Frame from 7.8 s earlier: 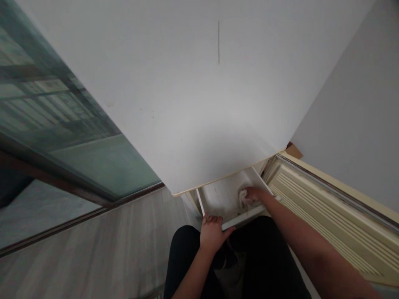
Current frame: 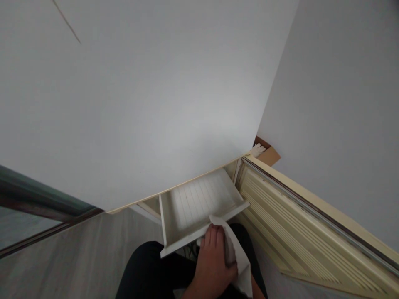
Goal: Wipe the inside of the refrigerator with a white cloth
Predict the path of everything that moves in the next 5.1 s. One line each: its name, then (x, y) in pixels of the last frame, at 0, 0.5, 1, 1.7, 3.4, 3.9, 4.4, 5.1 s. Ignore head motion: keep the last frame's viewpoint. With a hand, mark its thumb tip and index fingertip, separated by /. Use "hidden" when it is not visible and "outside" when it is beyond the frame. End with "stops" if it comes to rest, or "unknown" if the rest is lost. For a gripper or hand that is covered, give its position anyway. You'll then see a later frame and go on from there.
white cloth: (237, 252) (241, 246) (240, 197) hidden hidden (229, 212) (257, 218) (238, 205)
left hand: (228, 268)/(226, 235) (225, 250)/(227, 229) (206, 235)/(202, 231) (207, 235)/(203, 230) (176, 250)/(175, 233) (176, 249)/(175, 235) stops

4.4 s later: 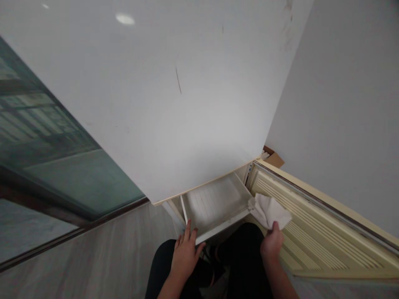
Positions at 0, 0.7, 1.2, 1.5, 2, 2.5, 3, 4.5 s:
white cloth: (270, 213) (252, 203) (257, 222) (231, 234) (199, 256) (198, 262) (191, 267) (183, 270)
left hand: (200, 242)/(197, 230) (200, 242)/(198, 231) (201, 242)/(199, 230) (199, 249)/(195, 230) (190, 274)/(193, 262) (181, 268)/(187, 267) (177, 272)/(180, 270) outside/(197, 274)
right hand: (274, 222)/(265, 217) (251, 201)/(261, 200) (222, 212)/(222, 210) (217, 234)/(208, 233) (187, 284)/(185, 274) (192, 282)/(189, 274) (212, 251)/(205, 253) (200, 256)/(180, 272)

